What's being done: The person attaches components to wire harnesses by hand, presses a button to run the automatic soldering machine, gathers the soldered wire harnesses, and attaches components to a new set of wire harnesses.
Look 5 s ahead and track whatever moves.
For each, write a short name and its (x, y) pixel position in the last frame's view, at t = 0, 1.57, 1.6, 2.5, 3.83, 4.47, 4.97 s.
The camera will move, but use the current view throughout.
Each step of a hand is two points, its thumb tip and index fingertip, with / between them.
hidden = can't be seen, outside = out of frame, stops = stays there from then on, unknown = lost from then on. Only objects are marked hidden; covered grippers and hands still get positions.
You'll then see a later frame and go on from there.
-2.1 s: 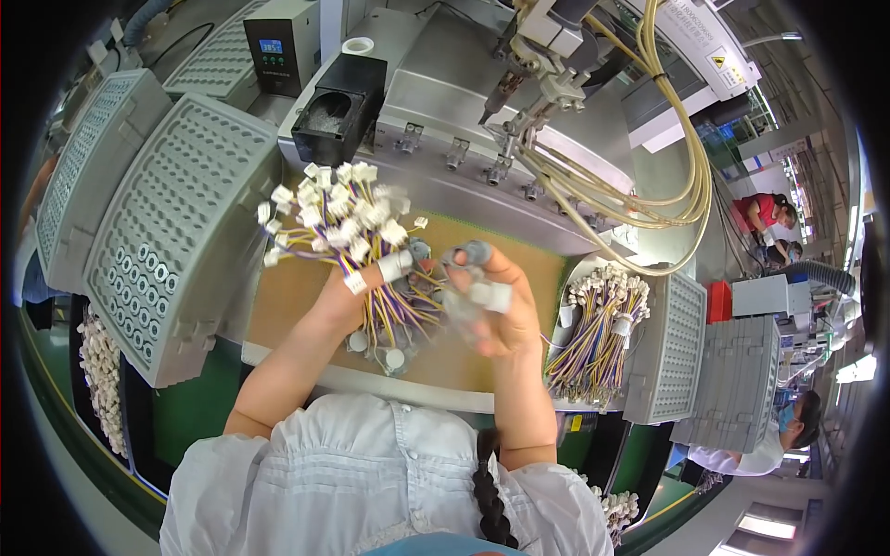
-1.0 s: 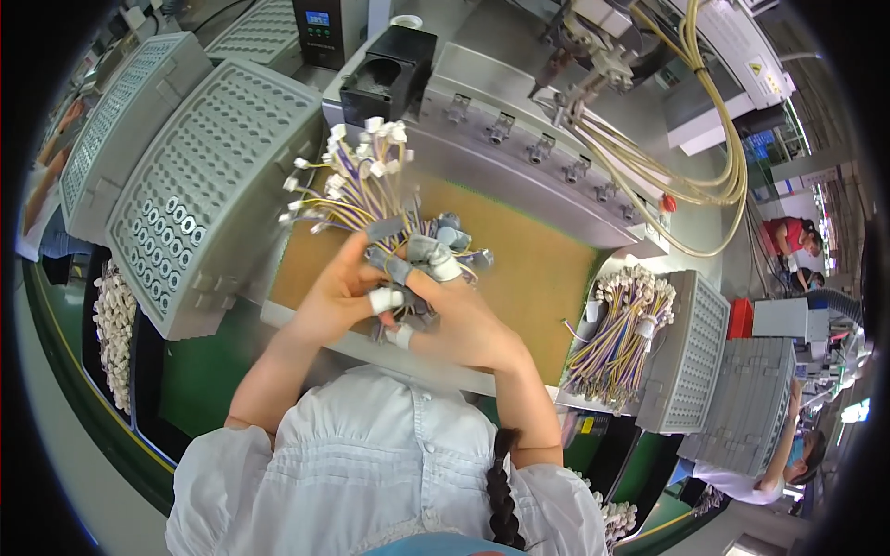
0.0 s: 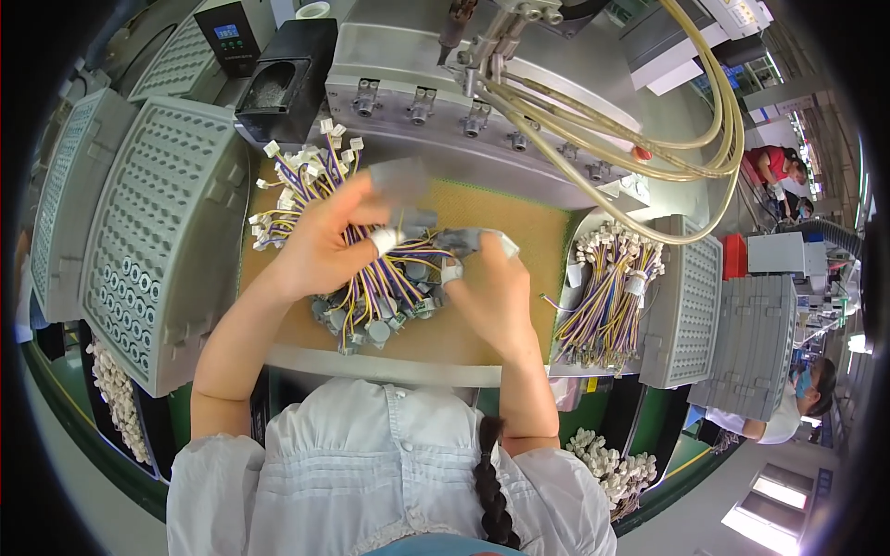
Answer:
wire harness bundle with gray components: (355, 250) (321, 246) (321, 246) (334, 247) (246, 473) hidden hidden
wire harness bundle with green circuit boards: (619, 299) (619, 299) (619, 299) (619, 299) hidden (630, 309) (733, 351)
white paper band: hidden hidden hidden hidden hidden (637, 289) (735, 354)
left hand: (386, 241)/(402, 182) (350, 229)/(362, 189) (349, 234)/(360, 190) (327, 240)/(336, 224) (245, 489)/(233, 485) (313, 358)/(313, 308) (325, 366)/(328, 335)
right hand: (453, 267)/(464, 245) (381, 273)/(399, 224) (380, 269)/(399, 219) (383, 304)/(378, 257) (393, 315)/(385, 300) (628, 286)/(642, 281) (733, 348)/(734, 334)

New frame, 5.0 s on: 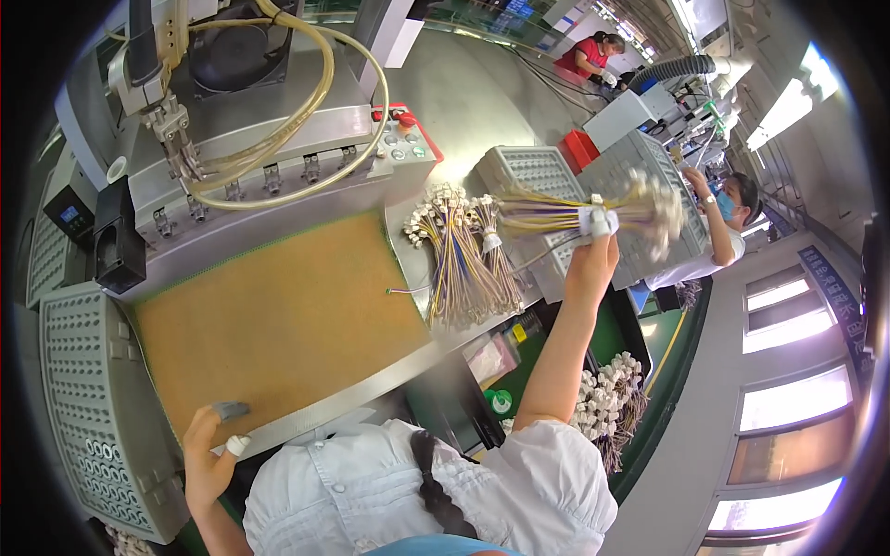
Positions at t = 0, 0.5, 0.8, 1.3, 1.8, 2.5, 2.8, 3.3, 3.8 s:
wire harness bundle with green circuit boards: (584, 220) (141, 379) (142, 378) (156, 352) (167, 347) (193, 337) (252, 332) (261, 346) (262, 346)
white paper band: (595, 221) (176, 369) (183, 379) (200, 369) (226, 352) hidden hidden hidden hidden
left hand: (252, 441)/(240, 416) (150, 363)/(160, 333) (152, 368)/(155, 329) (150, 333)/(161, 296) (180, 327)/(186, 310) (187, 334)/(197, 327) (277, 392)/(275, 366) (248, 378)/(227, 335) (175, 395)/(158, 379)
right hand: (588, 218)/(584, 207) (275, 409)/(251, 384) (203, 378)/(191, 334) (243, 290)/(241, 256) (238, 353)/(226, 334) (305, 355)/(298, 283) (266, 324)/(262, 318) (289, 345)/(273, 301) (302, 314)/(290, 292)

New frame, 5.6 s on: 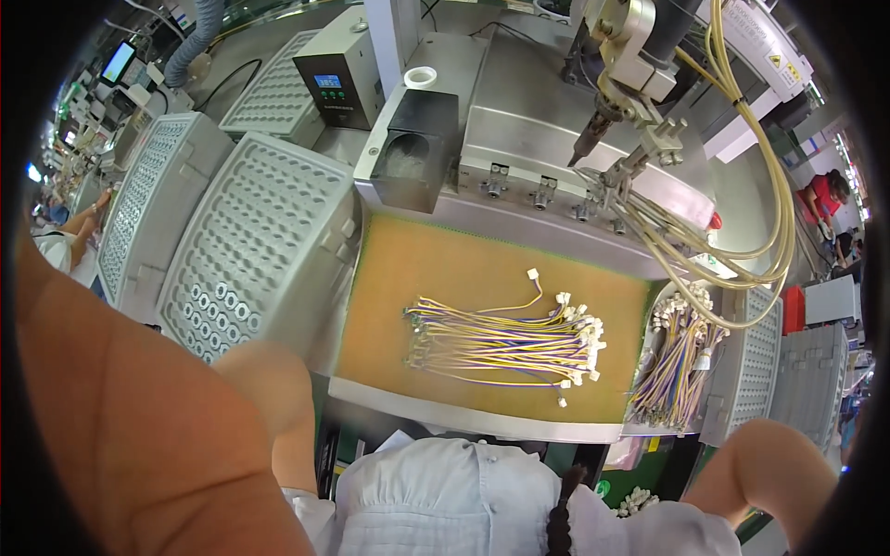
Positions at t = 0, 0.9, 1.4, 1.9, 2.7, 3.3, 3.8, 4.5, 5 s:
small round gray component: hidden hidden hidden (209, 295) (471, 335) (488, 345) (505, 332) (586, 271) (576, 236)
single wire harness with white connector: hidden hidden hidden hidden (512, 341) (526, 347) (533, 340) (556, 285) (544, 275)
left hand: (247, 492)/(128, 476) (347, 303)/(328, 270) (421, 369)/(428, 363) (211, 308)/(205, 286) (470, 362)/(470, 319) (461, 369)/(462, 348) (461, 349)/(474, 330) (399, 327)/(409, 305) (429, 337)/(440, 311)

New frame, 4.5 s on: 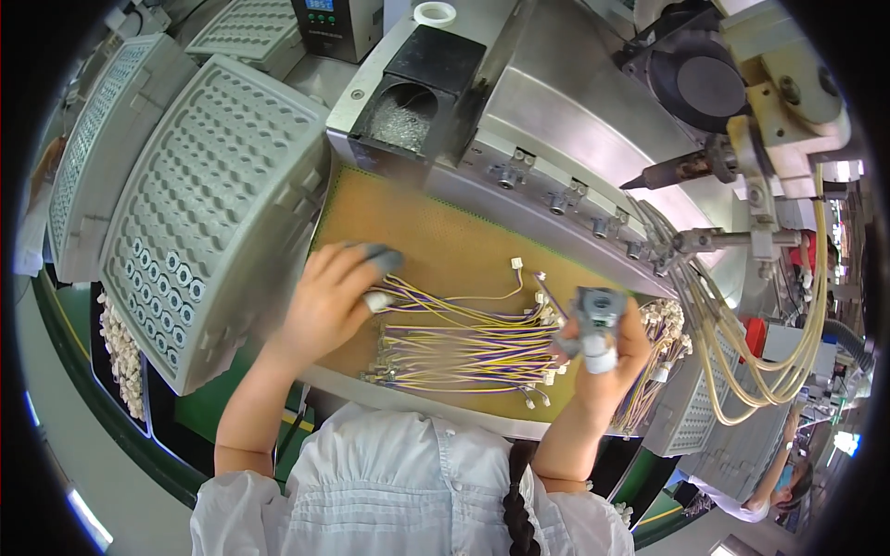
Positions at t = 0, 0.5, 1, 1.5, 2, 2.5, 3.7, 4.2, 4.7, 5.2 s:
small round gray component: (598, 306) (589, 252) (602, 227) stops
single wire harness with white connector: (556, 306) (540, 285) (590, 260) stops
small round gray component: hidden hidden hidden (158, 259) (285, 280) (501, 364) (529, 328) (617, 277) (637, 249) (637, 249)
single wire harness with white connector: hidden hidden hidden hidden (496, 323) (530, 368) (518, 356) (563, 291) (613, 293) (613, 293)
left hand: (360, 304)/(374, 282) (396, 331)/(413, 306) (414, 337)/(421, 319) (161, 275)/(155, 239) (274, 306)/(263, 266) (468, 373)/(483, 347) (441, 314)/(451, 274) (395, 337)/(401, 320) (381, 322)/(392, 304) (167, 290)/(161, 259)
right hand: (578, 334)/(587, 304) (608, 259)/(566, 244) (599, 296)/(594, 278) (564, 308)/(568, 294) (478, 331)/(491, 318) (488, 386)/(508, 371) (533, 347)/(517, 327) (638, 280)/(602, 260) (571, 333)/(578, 306) (481, 338)/(492, 338)

